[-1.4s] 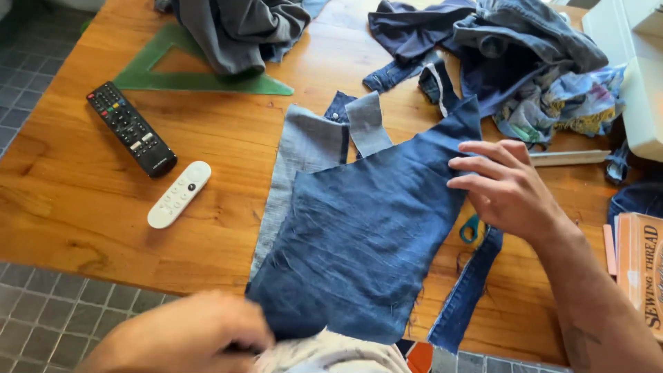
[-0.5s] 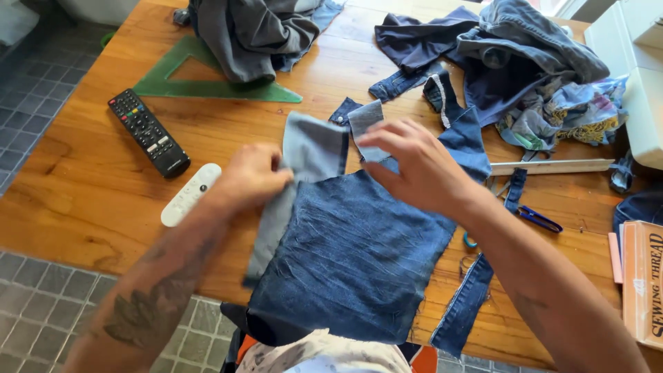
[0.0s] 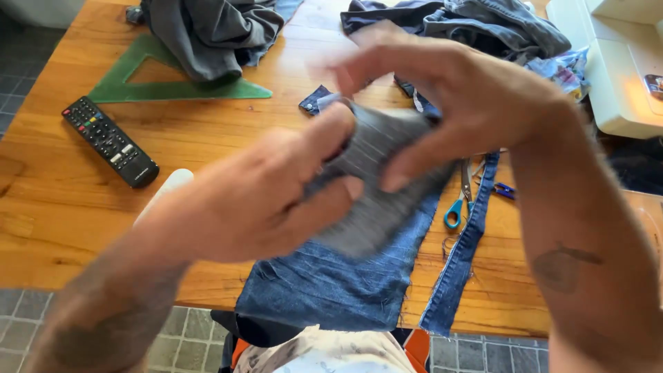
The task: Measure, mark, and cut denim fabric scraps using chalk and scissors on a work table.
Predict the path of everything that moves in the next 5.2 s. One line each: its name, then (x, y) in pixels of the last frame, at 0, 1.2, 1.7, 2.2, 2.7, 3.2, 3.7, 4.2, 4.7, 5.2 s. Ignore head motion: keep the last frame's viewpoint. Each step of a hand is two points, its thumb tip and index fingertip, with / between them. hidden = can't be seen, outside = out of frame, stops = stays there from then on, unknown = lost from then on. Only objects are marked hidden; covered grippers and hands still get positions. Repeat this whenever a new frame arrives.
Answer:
large dark blue denim panel: (337, 275) (317, 165) (322, 152) (270, 215) (284, 209) (274, 206) (268, 227) stops
light denim rectangle: (378, 181) (307, 249) (312, 251) (301, 250) (328, 238) (315, 235) (316, 242) (317, 236) (326, 226) (331, 223)
wooden ruler: (506, 136) (506, 136) (495, 143) (489, 147) stops
small light denim scrap: (325, 105) (325, 105) (325, 105) (317, 103) (270, 79) stops
left hand: (354, 189)/(342, 166) (283, 265)/(265, 223) (313, 243)/(299, 193) (323, 122)/(330, 100) (325, 122)/(331, 109) (344, 153)/(352, 102) (358, 188)/(366, 164) (364, 153)/(363, 147) (369, 141)/(368, 136) (371, 135)/(369, 130)
right hand: (380, 180)/(325, 69) (379, 160)/(393, 163) (363, 114)/(385, 92) (319, 245)/(338, 182) (349, 238)/(353, 171) (335, 251)/(342, 202) (325, 319)/(306, 309) (329, 337)/(323, 337) (349, 327)/(347, 314) (362, 326)/(360, 315)

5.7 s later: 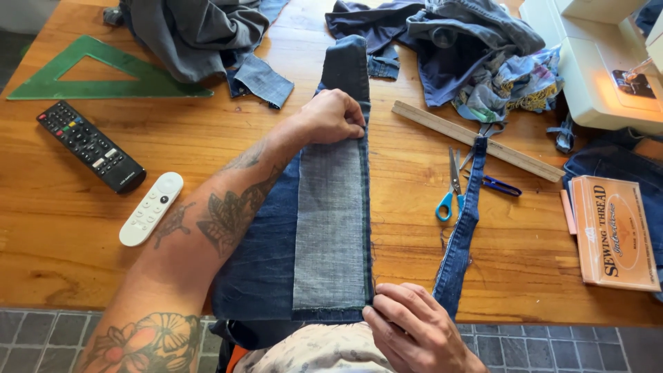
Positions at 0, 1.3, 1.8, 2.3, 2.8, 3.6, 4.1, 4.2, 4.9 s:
large dark blue denim panel: (275, 228) (275, 228) (275, 228) (275, 228) (275, 228) (275, 228) (275, 228) (275, 228) (271, 202)
left hand: (362, 133)/(362, 128) (365, 130)/(366, 126) (363, 130)/(365, 127) (338, 109)/(338, 110) (323, 185)/(317, 145) (332, 205)/(322, 133) (360, 249)/(371, 175) (361, 252)/(371, 174) (358, 262)/(363, 174)
right hand: (369, 326)/(365, 312) (376, 324)/(361, 315) (379, 321)/(364, 313) (380, 326)/(367, 315) (323, 191)/(339, 141) (488, 137)/(483, 136) (580, 182)/(568, 177) (564, 193)/(562, 190) (357, 76)/(383, 49)

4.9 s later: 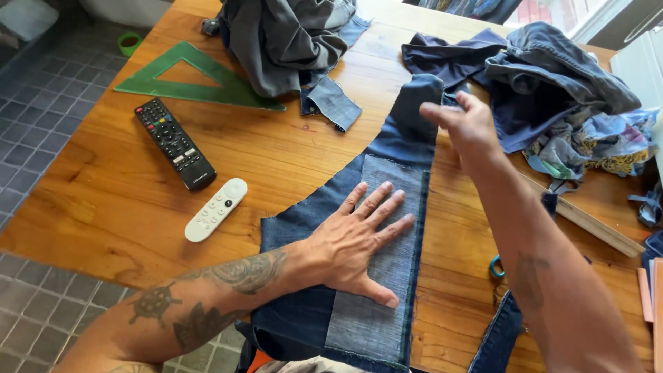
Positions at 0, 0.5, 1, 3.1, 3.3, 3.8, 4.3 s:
large dark blue denim panel: (316, 223) (361, 188) (377, 191) (359, 234) (327, 241) (331, 229) (313, 202)
light denim rectangle: (381, 259) (381, 259) (381, 259) (381, 259) (381, 259) (381, 259) (372, 243)
wooden ruler: (565, 209) (565, 209) (565, 209) (565, 209) (565, 209) (446, 179) (526, 162)
long narrow denim strip: (502, 332) (502, 332) (518, 285) (529, 191) stops
left hand: (396, 306)/(414, 215) (395, 289)/(415, 211) (374, 327)/(412, 238) unknown
right hand: (423, 115)/(454, 91) (434, 238)/(413, 243) (553, 178)/(555, 177) (376, 294)/(373, 271) (387, 205)/(399, 209) (464, 188)/(473, 183) (470, 176)/(465, 167)

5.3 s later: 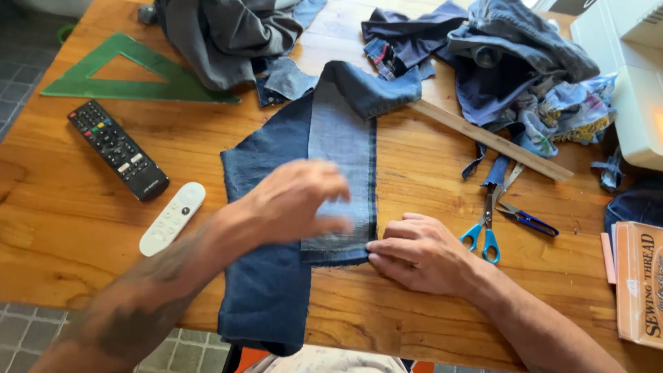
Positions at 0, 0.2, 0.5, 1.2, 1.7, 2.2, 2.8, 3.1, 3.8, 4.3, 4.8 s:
large dark blue denim panel: (275, 171) (273, 176) (272, 179) (270, 181) (270, 181) (270, 181) (270, 181) (270, 181) (274, 206) (278, 189) (280, 197)
light denim rectangle: (342, 171) (339, 175) (336, 178) (340, 183) (340, 183) (340, 183) (340, 183) (340, 183) (342, 211) stops
left hand: (346, 225)/(348, 185) (322, 276)/(322, 236) (322, 254)/(329, 237) (321, 265)/(325, 257) (324, 270)/(326, 260) (304, 270)/(309, 202) (304, 288)/(314, 254) (293, 299)/(314, 259) (337, 307)/(357, 258) stops
right hand: (369, 258)/(369, 250) (372, 239)/(368, 238) (373, 258)/(368, 254) (374, 263)/(371, 256) (374, 263)/(369, 257) (371, 278)/(365, 271) (372, 280)/(362, 273) (371, 276)/(366, 266) (393, 153)/(388, 124) (404, 37)/(378, 10) (389, 112)/(386, 100)

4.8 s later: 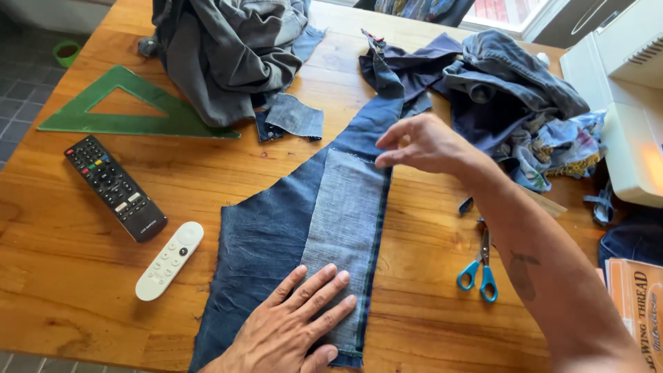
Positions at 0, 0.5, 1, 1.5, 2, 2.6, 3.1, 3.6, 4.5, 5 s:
pale green chalk: hidden hidden hidden hidden hidden (281, 351) (271, 357) (277, 331) (296, 260) (305, 219)
left hand: (335, 349)/(355, 300) (339, 349)/(358, 301) (351, 336)/(366, 291) (367, 341)/(367, 255) (309, 325)/(309, 253) outside/(276, 359) outside/(297, 358) outside/(302, 358) outside/(305, 355) (283, 368)/(303, 348)
right hand: (385, 149)/(381, 136) (378, 168)/(381, 164) (383, 158)/(378, 156) (370, 225)/(375, 210) (372, 254)/(376, 235) (288, 354)/(277, 345) (279, 356)/(277, 349) (281, 346)/(282, 336) (300, 273)/(304, 270) (308, 232)/(313, 228)

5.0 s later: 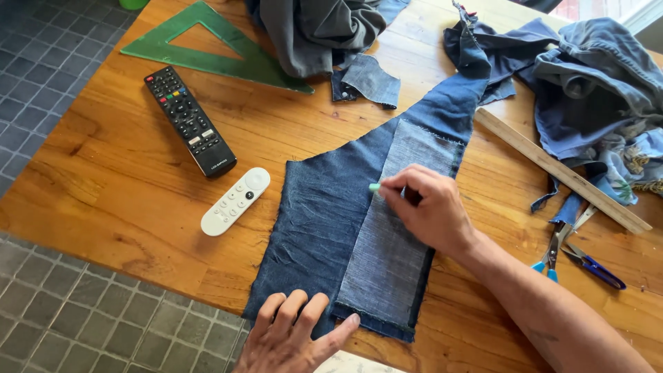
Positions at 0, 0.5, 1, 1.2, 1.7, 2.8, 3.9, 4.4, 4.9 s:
pale green chalk: (375, 188) (389, 159) (399, 137) (400, 130) (425, 93) (431, 126) (411, 115) (485, 145) (419, 119)
left hand: (333, 330)/(356, 314) (345, 321)/(359, 299) (344, 304)/(359, 297) (350, 309)/(359, 297) (341, 309)/(352, 286) (399, 133)/(413, 114) stops
right hand: (377, 201)/(382, 198) (389, 170)/(395, 168) (399, 141)/(404, 141) (406, 130)/(407, 129) (429, 96)/(431, 97) (433, 130)/(437, 129) (417, 119)/(423, 122) (482, 146)/(487, 149) (423, 126)/(430, 127)

